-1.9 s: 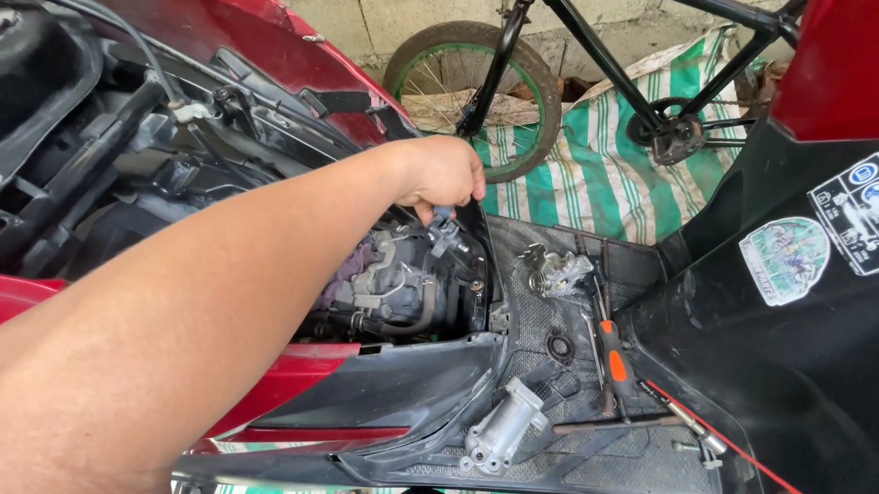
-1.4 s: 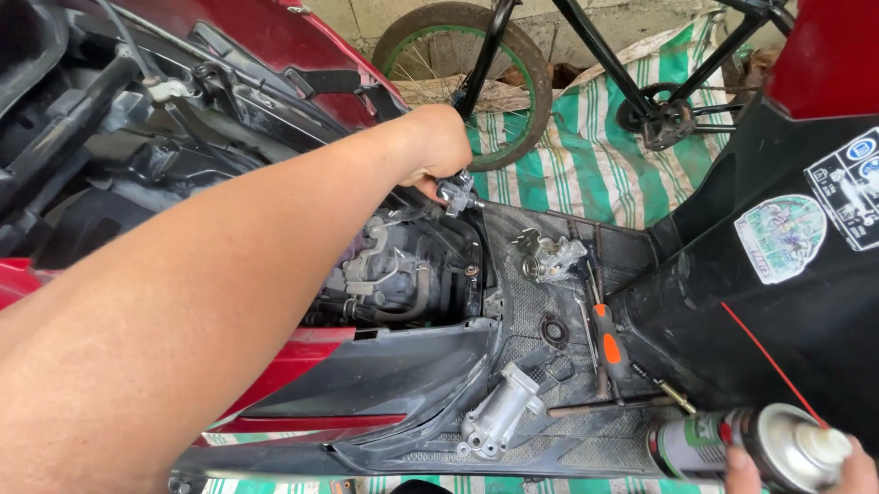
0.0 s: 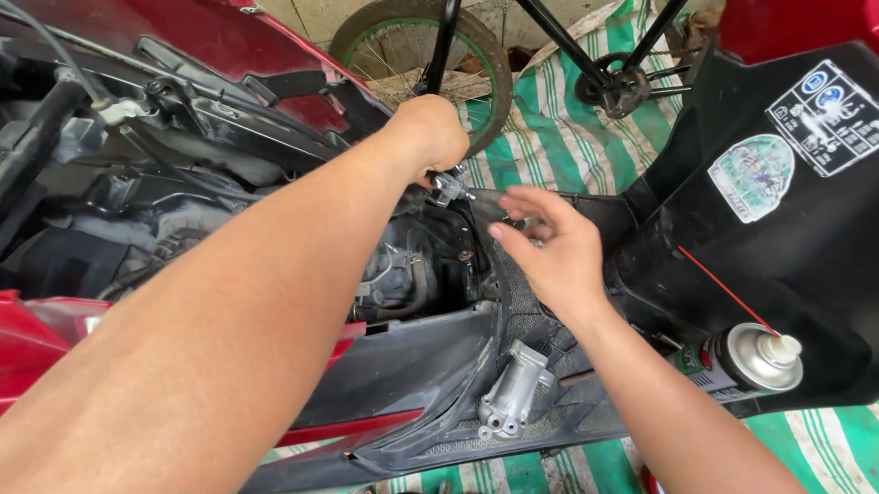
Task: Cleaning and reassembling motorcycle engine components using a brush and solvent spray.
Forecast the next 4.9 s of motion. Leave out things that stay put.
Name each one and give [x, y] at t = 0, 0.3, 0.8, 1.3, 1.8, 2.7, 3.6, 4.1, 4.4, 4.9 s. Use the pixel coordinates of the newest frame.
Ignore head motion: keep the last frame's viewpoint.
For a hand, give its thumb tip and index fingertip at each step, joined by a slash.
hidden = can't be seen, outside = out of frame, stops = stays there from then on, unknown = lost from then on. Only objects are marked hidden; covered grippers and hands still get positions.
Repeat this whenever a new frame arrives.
grey and black fuel injector: [449, 188] [452, 189] [450, 190] [448, 191] [453, 195] [449, 196] [433, 196] [434, 194] [433, 200] hidden
small black rubber O-ring: hidden hidden hidden hidden hidden [528, 294] [652, 407] [652, 408] [644, 402] [644, 402]
left hand: [450, 151]/[436, 160] [437, 153]/[445, 164] [444, 154]/[435, 133] [445, 157]/[435, 142] [450, 164]/[448, 156] [454, 158]/[453, 158] [462, 200]/[450, 177] [457, 197]/[440, 186] [462, 207]/[439, 189] [418, 193]/[421, 173]
right hand: [492, 230]/[510, 190] [461, 210]/[473, 187] [463, 203]/[471, 194] [463, 203]/[469, 195] [470, 211]/[474, 201] [538, 316]/[548, 304] [634, 427]/[641, 427] [615, 406]/[623, 402] [613, 407]/[619, 397] [621, 414]/[626, 400]

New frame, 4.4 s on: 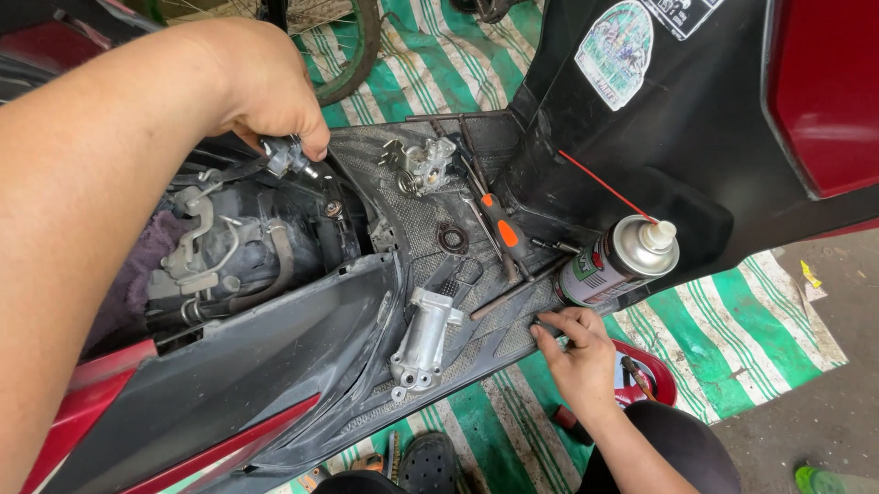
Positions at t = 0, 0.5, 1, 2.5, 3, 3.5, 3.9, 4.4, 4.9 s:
grey and black fuel injector: [286, 156] hidden hidden hidden [332, 181] [332, 162] [337, 165] [336, 162] [328, 161]
spray can with red straw: [618, 261] [618, 261] [618, 261] [623, 263] [777, 349] [508, 317] [485, 310] [484, 310] [472, 292]
left hand: [324, 158]/[292, 141] [274, 150]/[272, 124] [258, 261]/[263, 223] [324, 151]/[305, 138] [307, 141]/[281, 114] [304, 128]/[309, 134] [312, 134]/[321, 140] [307, 133]/[316, 136] [299, 130]/[312, 137]
right hand: [535, 329]/[540, 319] [544, 334]/[547, 320] [543, 331]/[546, 315] [587, 254]/[665, 193] [755, 322]/outside [463, 291]/[508, 216] [445, 288]/[481, 220] [445, 286]/[480, 221] [438, 291]/[464, 239]

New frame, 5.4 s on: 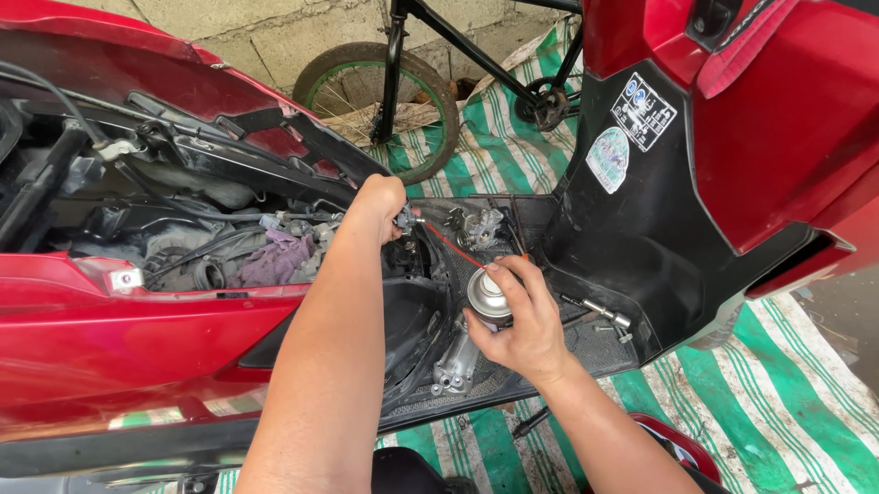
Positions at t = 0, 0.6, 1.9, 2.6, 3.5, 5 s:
spray can with red straw: [490, 299] [495, 302] [583, 330] [524, 330] [470, 308] [665, 348]
left hand: [394, 193]/[400, 199] [409, 200]/[404, 202] [376, 191]/[384, 181] [385, 191]/[387, 182] [393, 190]/[398, 192] [415, 189]/[410, 190]
right hand: [470, 305]/[489, 265] [471, 307]/[494, 265] [541, 320]/[572, 244] [509, 307]/[545, 246] [457, 285]/[492, 241] [644, 341]/[720, 309]

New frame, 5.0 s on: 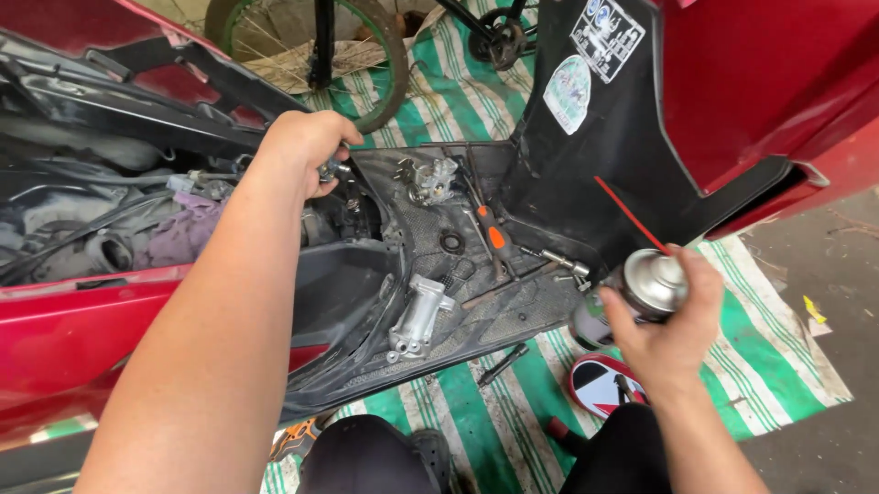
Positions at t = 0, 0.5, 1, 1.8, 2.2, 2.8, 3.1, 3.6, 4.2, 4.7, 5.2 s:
grey and black fuel injector: [330, 169] [279, 158] [305, 163] [310, 174] [308, 165] [321, 156] [327, 159] [325, 161] [347, 159] [366, 162] [368, 164]
spray can with red straw: [629, 299] [567, 259] [550, 251] stops
small black rubber O-ring: hidden hidden hidden [526, 321] [526, 321] hidden hidden hidden [407, 199] [377, 152] [372, 156]
left hand: [355, 135]/[349, 137] [304, 134]/[301, 130] [323, 139]/[320, 148] [321, 152]/[336, 139] [326, 139]/[340, 138] [339, 133]/[350, 124] [324, 184]/[348, 124] [329, 130]/[328, 103] [350, 119]/[353, 104] [372, 143]/[372, 115] [380, 171]/[384, 126]
right hand: [606, 290]/[683, 253] [568, 287]/[632, 225] unknown

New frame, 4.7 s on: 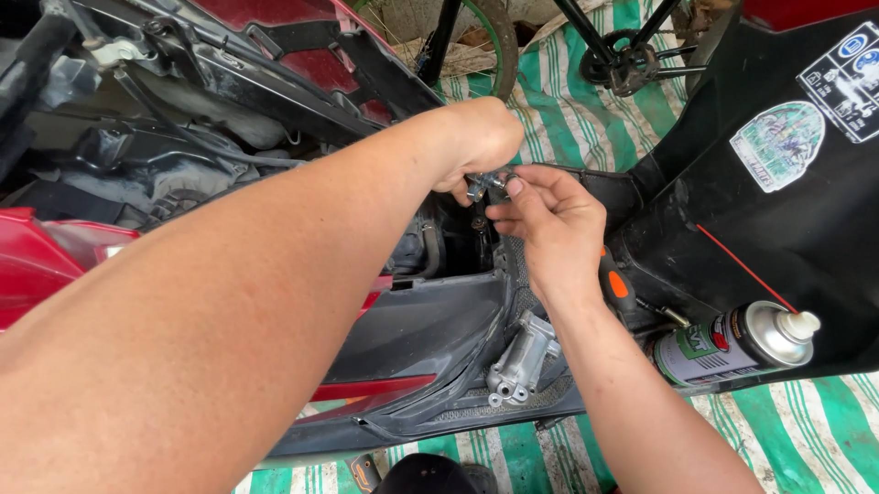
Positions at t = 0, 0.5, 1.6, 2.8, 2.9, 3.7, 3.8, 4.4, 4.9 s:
left hand: [507, 167]/[503, 133] [504, 197]/[511, 146] [514, 221]/[508, 183] [519, 174]/[526, 183] [529, 178]/[530, 182] [531, 175]/[530, 170] [528, 171]/[526, 178] [532, 162]/[531, 182] [545, 159]/[544, 182]
right hand: [517, 183]/[517, 173] [506, 193]/[511, 182] [510, 189]/[512, 177] [513, 190]/[517, 179] [513, 187]/[518, 177] [509, 185]/[512, 175] [510, 190]/[519, 170] [518, 191]/[518, 178] [538, 184]/[535, 172]

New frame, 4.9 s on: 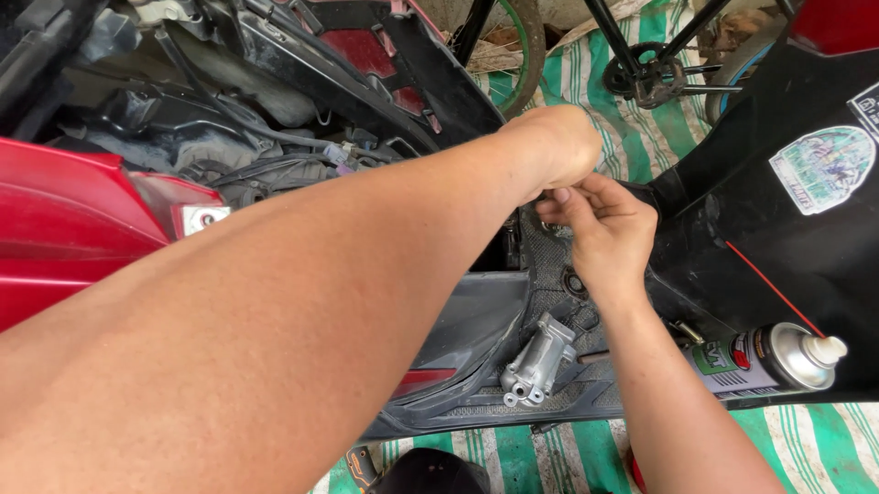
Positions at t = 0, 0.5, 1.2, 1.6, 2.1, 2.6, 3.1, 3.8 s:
grey and black fuel injector: hidden hidden hidden hidden [534, 201] [521, 183] [491, 137] [490, 139]
left hand: [576, 163]/[570, 186] [583, 174]/[577, 180] [591, 200]/[566, 167] [605, 208]/[566, 167] [535, 208]/[541, 194] [530, 148]/[531, 155] [530, 131]/[524, 108] [505, 112]/[507, 111]
right hand: [564, 188]/[563, 176] [578, 191]/[571, 184] [570, 185]/[567, 182] [563, 191]/[565, 178] [562, 207]/[568, 187] [613, 456]/[602, 431] [596, 459]/[588, 434] [584, 461]/[574, 442]

